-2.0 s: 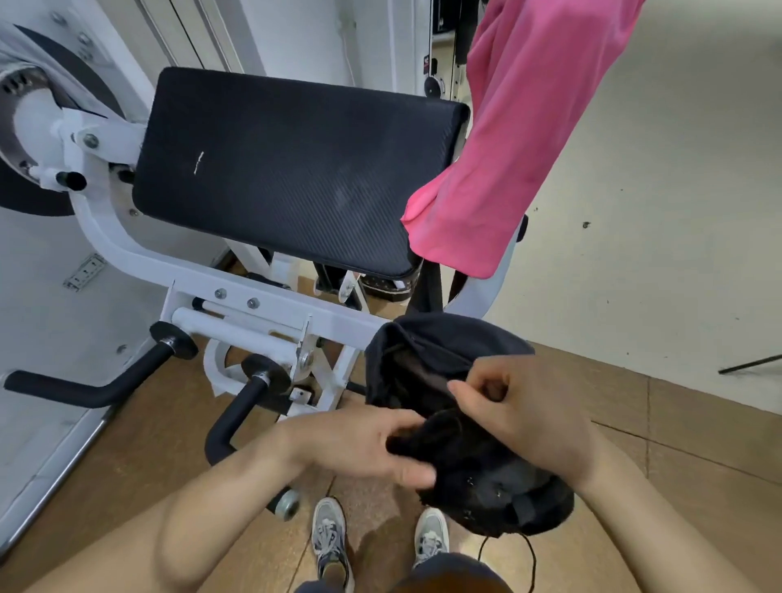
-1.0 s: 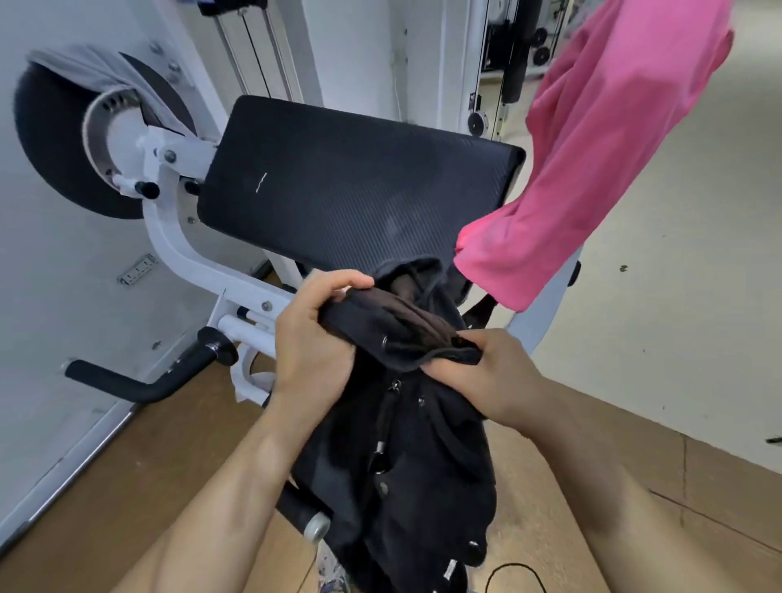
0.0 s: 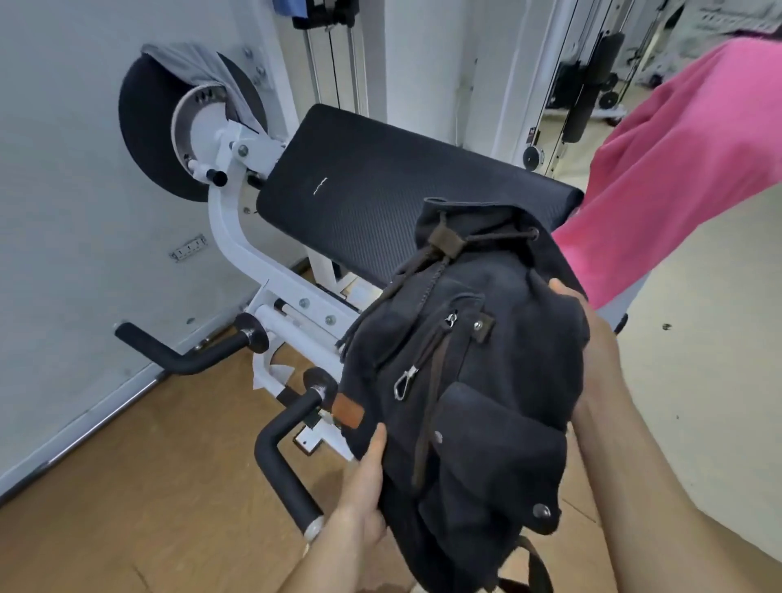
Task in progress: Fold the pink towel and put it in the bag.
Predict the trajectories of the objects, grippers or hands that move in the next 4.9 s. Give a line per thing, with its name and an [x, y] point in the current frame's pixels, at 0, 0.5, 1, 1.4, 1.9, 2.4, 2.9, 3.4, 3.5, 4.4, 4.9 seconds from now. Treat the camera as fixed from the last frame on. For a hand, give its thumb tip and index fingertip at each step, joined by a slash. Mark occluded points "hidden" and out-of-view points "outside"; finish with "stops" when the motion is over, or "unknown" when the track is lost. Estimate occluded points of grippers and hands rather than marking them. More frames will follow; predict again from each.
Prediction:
black backpack: [464, 391] [364, 411] [372, 420] [371, 411] [380, 416] [369, 421] [387, 405] [341, 353] stops
pink towel: [672, 165] [672, 165] [672, 165] [672, 165] [672, 165] [672, 165] [672, 165] [676, 177] [659, 168] [626, 192] [602, 196]
left hand: [396, 422]/[406, 439] [275, 325]/[259, 323] [437, 330]/[420, 348] [445, 322]/[433, 338] [452, 301]/[429, 328] [437, 306]/[422, 310] [505, 301]/[505, 280] [523, 264]/[534, 254] [497, 261]/[515, 245] [483, 321]/[524, 303] [546, 195]/[561, 189]
right hand: [559, 290]/[551, 292] [429, 437]/[427, 379] [456, 418]/[493, 415] [506, 404]/[518, 391] [497, 477]/[497, 470] [517, 452]/[501, 453] [567, 423]/[553, 395] [519, 302]/[560, 237] [509, 283]/[527, 235] [520, 292]/[571, 231] [632, 102]/[684, 37]

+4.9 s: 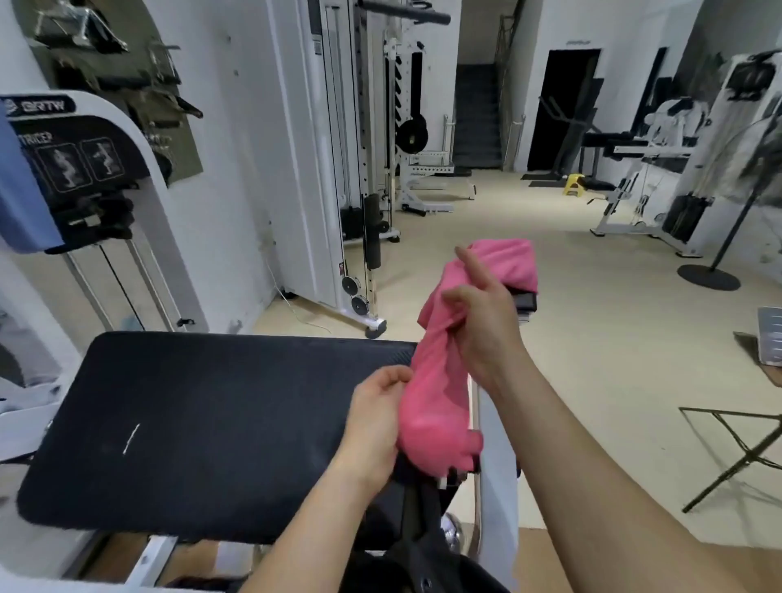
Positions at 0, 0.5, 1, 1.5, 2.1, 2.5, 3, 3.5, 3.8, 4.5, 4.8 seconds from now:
pink towel: [446, 355] [325, 365] [402, 411] [402, 323] outside hidden hidden outside outside [185, 472] [223, 440]
left hand: [413, 391]/[425, 386] [203, 407]/[166, 474] [337, 466]/[317, 460] [390, 400]/[405, 381] unknown
right hand: [444, 304]/[453, 251] [261, 306]/[222, 295] [458, 283]/[484, 234] [459, 185]/[444, 135] unknown

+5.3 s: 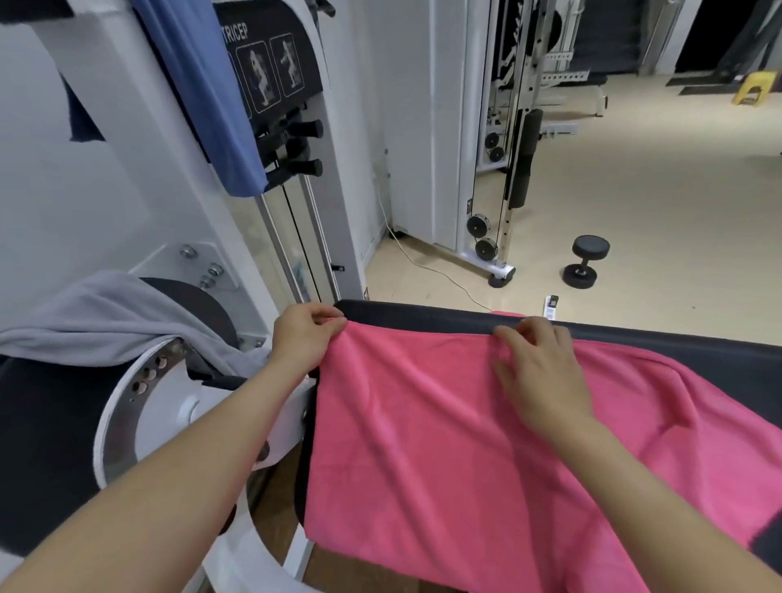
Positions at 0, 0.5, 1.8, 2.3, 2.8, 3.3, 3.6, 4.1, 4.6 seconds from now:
pink towel: [501, 459] [485, 438] [497, 435] [615, 470] [641, 475] [613, 470] [584, 467] [568, 467] [553, 462]
left hand: [343, 320]/[345, 317] [345, 425]/[354, 414] [691, 419]/[699, 406] outside outside [635, 421]/[650, 412] [451, 378]/[466, 341] [367, 349]/[373, 336] [369, 322]/[371, 323]
right hand: [499, 360]/[500, 339] [500, 325]/[511, 316] outside [752, 492]/[751, 480] outside [775, 525]/outside [629, 387]/[636, 335] [594, 341]/[581, 334] [535, 358]/[525, 328]

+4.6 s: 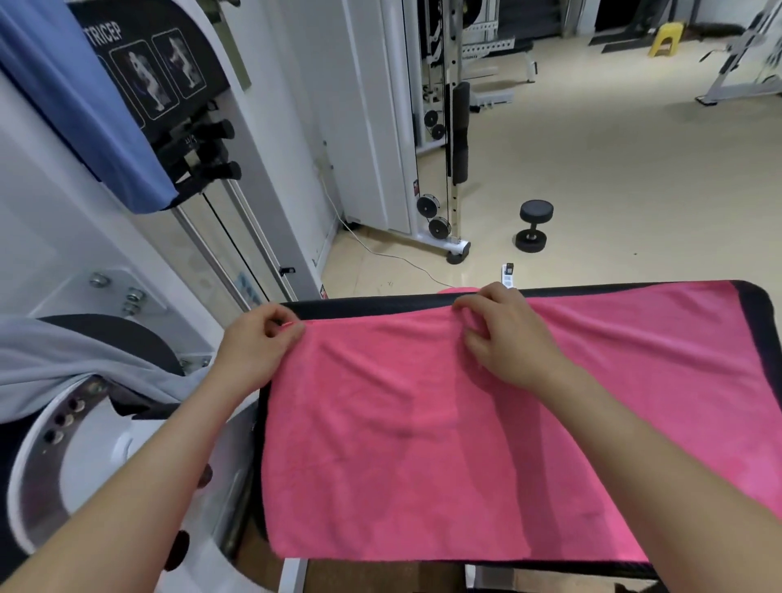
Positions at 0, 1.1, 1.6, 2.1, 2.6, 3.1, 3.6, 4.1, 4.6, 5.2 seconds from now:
pink towel: [495, 428] [613, 444] [625, 433] [638, 491] outside outside outside outside outside [447, 401]
left hand: [300, 323]/[302, 324] [662, 349]/[654, 340] [652, 334]/[664, 338] [631, 331]/[645, 313] [470, 539]/[443, 558] outside outside outside [279, 403]/[294, 409] [347, 312]/[345, 291]
right hand: [468, 332]/[455, 303] [669, 336]/[676, 364] [692, 296]/[693, 304] [642, 326]/[617, 315] [475, 583]/[415, 572] [645, 566]/outside outside unknown

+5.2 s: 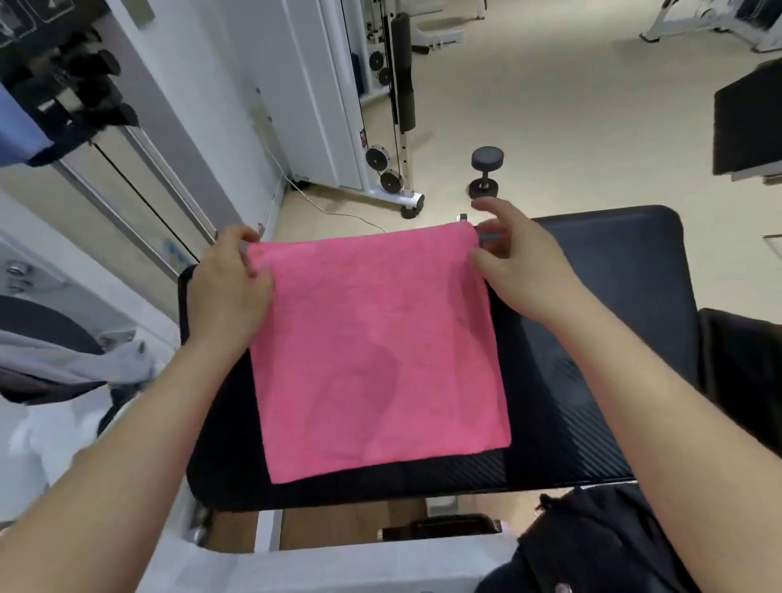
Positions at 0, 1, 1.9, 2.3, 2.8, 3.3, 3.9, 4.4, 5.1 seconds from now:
pink towel: [376, 348] [369, 349] [378, 349] [378, 349] [375, 348] [386, 318] [387, 302] [226, 545] [233, 514]
left hand: [264, 266]/[260, 243] [484, 451]/[483, 434] [276, 463]/[263, 471] [290, 500]/[303, 460] [330, 432]/[345, 422] [429, 399]/[436, 386] [432, 363]/[427, 351] [113, 388]/[101, 356] [59, 350]/[39, 339]
right hand: [476, 249]/[466, 212] [497, 412]/[510, 426] [490, 419]/[513, 417] [496, 432]/[506, 446] [474, 417]/[475, 389] [444, 394]/[431, 359] [434, 382]/[461, 351] [373, 449]/[387, 458] [307, 315]/[267, 313]

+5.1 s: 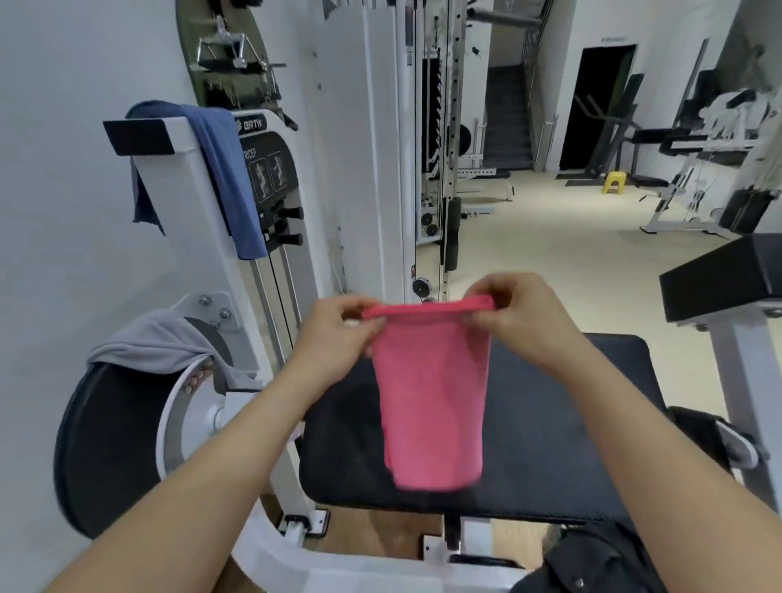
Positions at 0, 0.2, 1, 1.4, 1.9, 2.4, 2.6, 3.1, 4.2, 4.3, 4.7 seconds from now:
pink towel: [431, 391] [452, 242] [453, 392] [450, 410] [449, 406] [449, 405] [449, 401] [449, 411] [445, 409] [443, 409] [441, 416]
left hand: [382, 321]/[392, 313] [406, 235]/[409, 221] [422, 458]/[416, 453] [426, 485]/[428, 462] [434, 506]/[446, 493] [421, 506]/[435, 488] [428, 480]/[434, 477] [443, 497]/[453, 483] [423, 370]/[421, 369] [424, 372]/[420, 369] [425, 390]/[423, 376]
right hand: [470, 321]/[464, 315] [503, 230]/[489, 212] [485, 449]/[486, 452] [489, 492]/[487, 465] [482, 493]/[471, 493] [478, 504]/[465, 485] [467, 504]/[457, 475] [479, 491]/[469, 495] [469, 374]/[478, 380] [469, 374]/[476, 380] [468, 379]/[458, 366]

